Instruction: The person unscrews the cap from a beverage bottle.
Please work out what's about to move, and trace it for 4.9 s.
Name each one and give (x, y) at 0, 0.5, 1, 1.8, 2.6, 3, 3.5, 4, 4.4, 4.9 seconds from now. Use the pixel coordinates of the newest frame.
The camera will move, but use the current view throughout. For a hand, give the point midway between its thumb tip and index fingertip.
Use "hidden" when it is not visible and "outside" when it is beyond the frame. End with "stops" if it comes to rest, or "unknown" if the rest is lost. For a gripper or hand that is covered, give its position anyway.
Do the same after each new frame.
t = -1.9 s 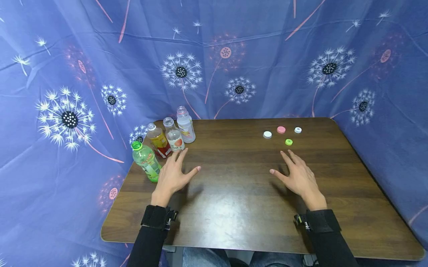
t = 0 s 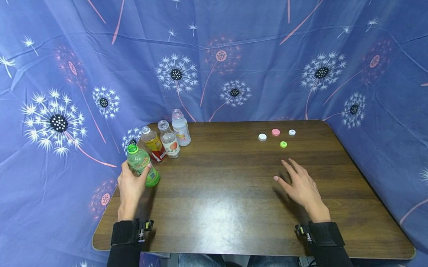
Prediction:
green plastic bottle: (143, 165) (159, 159) (188, 157) (228, 171) stops
left hand: (138, 163) (156, 156) (188, 155) (230, 166) (234, 170) (234, 175) stops

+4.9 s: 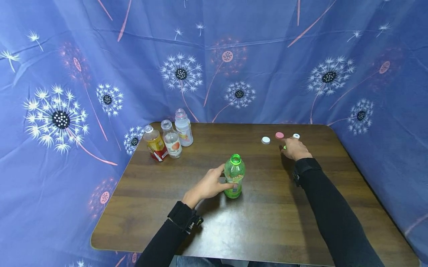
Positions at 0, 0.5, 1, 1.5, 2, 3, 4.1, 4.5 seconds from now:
green bottle cap: (285, 148) (285, 149) (283, 150) (277, 148) (272, 150) (236, 156) (237, 158) (237, 162)
right hand: (285, 147) (287, 152) (287, 152) (278, 149) (275, 155) (234, 160) (233, 161) (236, 169)

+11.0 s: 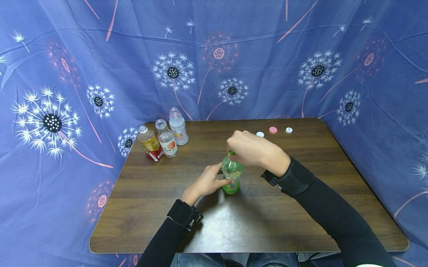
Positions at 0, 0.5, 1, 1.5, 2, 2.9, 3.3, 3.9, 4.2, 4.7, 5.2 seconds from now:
green plastic bottle: (231, 174) (231, 174) (232, 174) (232, 174) (232, 174) (230, 174) (218, 167) (189, 164) (173, 164) (152, 166) (132, 170)
green bottle cap: (232, 153) (231, 152) (231, 153) (234, 154) (233, 153) (231, 154) (217, 148) (185, 142) (167, 143) (142, 146) (118, 152)
left hand: (236, 175) (236, 175) (236, 175) (236, 176) (236, 175) (234, 174) (221, 170) (190, 165) (172, 166) (152, 168) (131, 173)
right hand: (232, 161) (231, 158) (229, 159) (234, 159) (231, 159) (224, 159) (229, 154) (238, 157) (243, 158) (254, 160) (263, 161)

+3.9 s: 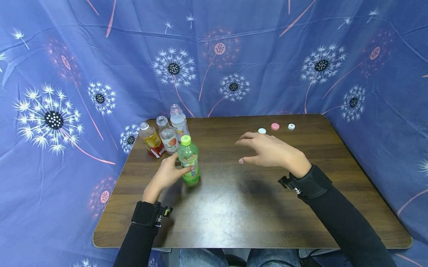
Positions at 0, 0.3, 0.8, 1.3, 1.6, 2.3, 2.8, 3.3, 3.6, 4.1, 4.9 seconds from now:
green plastic bottle: (189, 161) (172, 161) (152, 163) (132, 167) (127, 171) (126, 172) (127, 172) (129, 167) stops
green bottle cap: (186, 139) (168, 140) (143, 144) (119, 149) (112, 154) stops
left hand: (191, 162) (173, 163) (153, 165) (132, 169) (128, 172) (126, 172) (120, 174) (116, 179) (122, 176) (141, 162) (155, 137)
right hand: (239, 155) (244, 155) (255, 157) (264, 158) (267, 157) (268, 159) (269, 160) (270, 161) (271, 162) (273, 165) (291, 166)

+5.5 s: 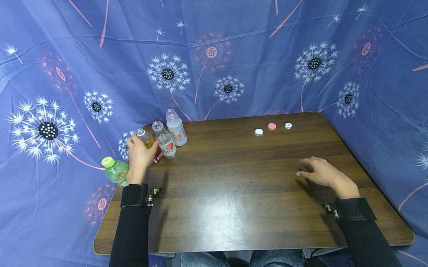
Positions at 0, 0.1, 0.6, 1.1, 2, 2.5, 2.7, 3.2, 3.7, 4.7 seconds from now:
bottle with yellow and red label: (148, 142) (148, 142) (148, 142) (149, 144) (149, 147) (153, 149) (157, 150) (171, 150) (192, 155) (216, 171)
left hand: (143, 136) (143, 136) (143, 137) (141, 141) (143, 144) (147, 147) (153, 148) (169, 147) (191, 152) (218, 169)
right hand: (301, 168) (303, 169) (303, 171) (303, 173) (299, 173) (297, 172) (296, 172) (295, 172) (292, 172) (291, 172)

